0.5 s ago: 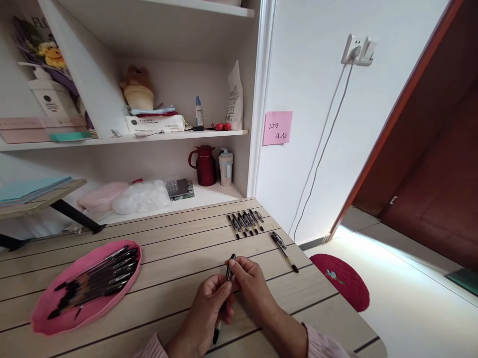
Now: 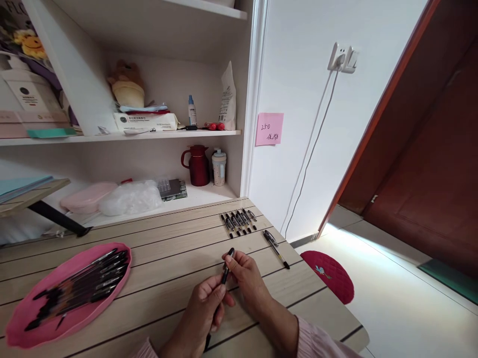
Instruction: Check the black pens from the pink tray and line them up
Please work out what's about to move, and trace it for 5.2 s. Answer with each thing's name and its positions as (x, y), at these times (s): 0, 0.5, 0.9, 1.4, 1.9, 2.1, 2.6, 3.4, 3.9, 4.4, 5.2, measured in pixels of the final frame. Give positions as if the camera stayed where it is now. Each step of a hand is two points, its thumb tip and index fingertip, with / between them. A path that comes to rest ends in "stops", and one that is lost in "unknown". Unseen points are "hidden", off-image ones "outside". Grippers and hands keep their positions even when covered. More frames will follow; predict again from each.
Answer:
black pen: (218, 299) (215, 307) (216, 308) (216, 307) (217, 309) stops
black pen cap: (229, 257) (271, 228) (263, 240) stops
left hand: (230, 285)/(233, 279) (226, 284)/(230, 280) (227, 286)/(231, 282) (228, 285)/(232, 282) (230, 286)/(231, 289) (230, 287)/(230, 292) (226, 283)/(229, 294) (224, 281)/(227, 290) (225, 282)/(227, 291) (225, 283)/(228, 296) (227, 284)/(231, 294)
right hand: (227, 256)/(224, 262) (273, 236)/(272, 230) (268, 247)/(268, 248) (271, 245)/(272, 248) (230, 266)/(235, 274) (225, 267)/(231, 277) (226, 264)/(227, 272) (227, 267)/(222, 271) (227, 267)/(223, 272) (230, 264)/(226, 270) (252, 274)/(250, 274)

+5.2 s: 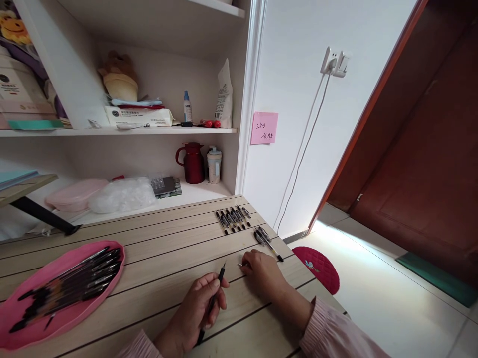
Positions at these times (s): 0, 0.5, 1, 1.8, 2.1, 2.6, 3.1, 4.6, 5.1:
black pen: (211, 303) (211, 303) (212, 302) (213, 300) (213, 301) (212, 302) (216, 289) (264, 248) (262, 250)
left hand: (222, 278)/(227, 287) (222, 279)/(226, 286) (221, 279)/(227, 287) (221, 278)/(227, 287) (222, 278)/(227, 286) (222, 279)/(227, 287) (215, 275)/(213, 270) (215, 272)/(221, 270) (215, 273)/(221, 269)
right hand: (246, 268)/(244, 268) (244, 266)/(240, 267) (271, 249)/(271, 252) (277, 245)/(279, 250) (274, 249)/(282, 257) (276, 252)/(283, 258) (232, 306)/(235, 310) (270, 256)/(272, 259) (290, 245)/(293, 257)

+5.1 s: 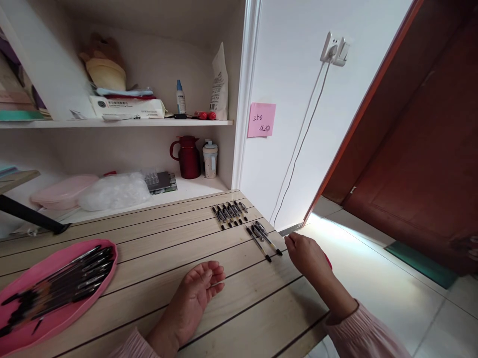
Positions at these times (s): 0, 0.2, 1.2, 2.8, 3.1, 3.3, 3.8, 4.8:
black pen: hidden hidden hidden hidden (74, 278) (144, 283) (208, 286) (207, 292)
black pen cap: hidden hidden hidden hidden hidden (151, 241) (214, 252) (237, 248)
left hand: (211, 270)/(217, 266) (211, 270)/(217, 267) (212, 271)/(218, 266) (78, 286)/(71, 294) (82, 273)/(75, 280) (152, 251)/(154, 248) (214, 267)/(216, 267) (214, 272)/(217, 262)
right hand: (287, 239)/(289, 251) (272, 249)/(277, 259) (287, 241)/(289, 251) (270, 264)/(274, 275) (262, 270)/(267, 283) (223, 267)/(226, 282) unknown

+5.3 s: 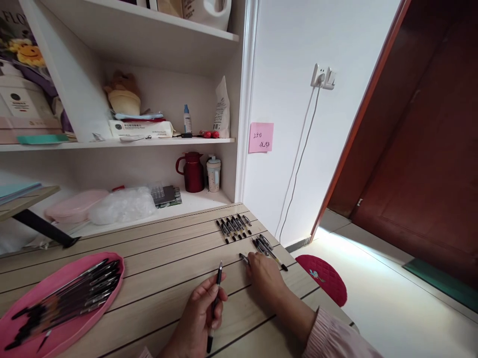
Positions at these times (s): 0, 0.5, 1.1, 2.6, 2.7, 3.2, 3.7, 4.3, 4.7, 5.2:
black pen cap: (243, 259) (252, 249) (254, 246) (255, 252) stops
left hand: (222, 287)/(224, 275) (222, 287)/(224, 276) (222, 286)/(224, 276) (224, 289)/(225, 286) (225, 290)/(225, 287) (224, 287)/(224, 288) (224, 285)/(227, 278) (225, 286)/(226, 278) stops
right hand: (253, 266)/(251, 267) (258, 257)/(257, 255) (256, 252)/(259, 255) (273, 265)/(278, 271) (264, 264)/(269, 274) (219, 264)/(226, 275) (220, 266)/(224, 276) (228, 259)/(220, 270) (223, 266)/(221, 273) (223, 267)/(219, 274)

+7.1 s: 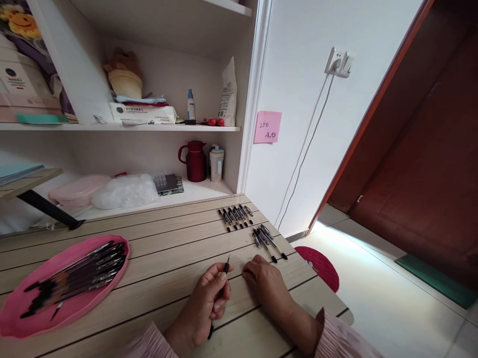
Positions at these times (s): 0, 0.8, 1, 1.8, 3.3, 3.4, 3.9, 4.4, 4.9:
black pen: (219, 297) (219, 298) (219, 298) (219, 297) (257, 250) stops
left hand: (228, 274)/(231, 270) (227, 274)/(232, 272) (229, 274)/(232, 271) (229, 275)/(232, 272) (219, 267)/(223, 258) (220, 267)/(224, 259) (219, 267)/(226, 262) stops
right hand: (248, 273)/(245, 279) (265, 258)/(264, 263) (264, 251)/(265, 256) (264, 249)/(266, 254) (266, 263)/(265, 268) (267, 261)/(266, 267) (268, 262)/(266, 263) (271, 249)/(273, 255) (264, 244)/(267, 250)

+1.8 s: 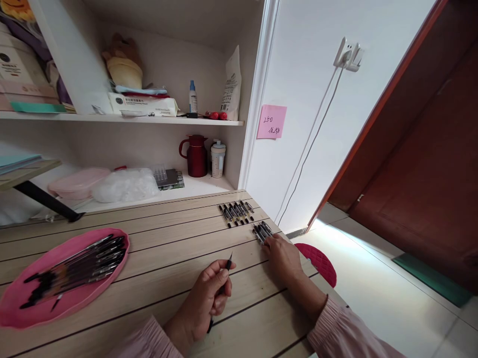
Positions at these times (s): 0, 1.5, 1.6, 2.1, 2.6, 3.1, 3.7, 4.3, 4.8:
black pen: (220, 293) (258, 246) stops
left hand: (230, 271)/(233, 268) (220, 263)/(224, 254) (221, 263)/(225, 255) (220, 263)/(227, 258) stops
right hand: (265, 246)/(267, 251) (267, 260)/(265, 265) (268, 258)/(266, 263) (269, 258)/(267, 259) (272, 245)/(273, 252) (264, 240)/(268, 247) (264, 239)/(267, 245) (268, 244)/(269, 248) (270, 243)/(271, 247)

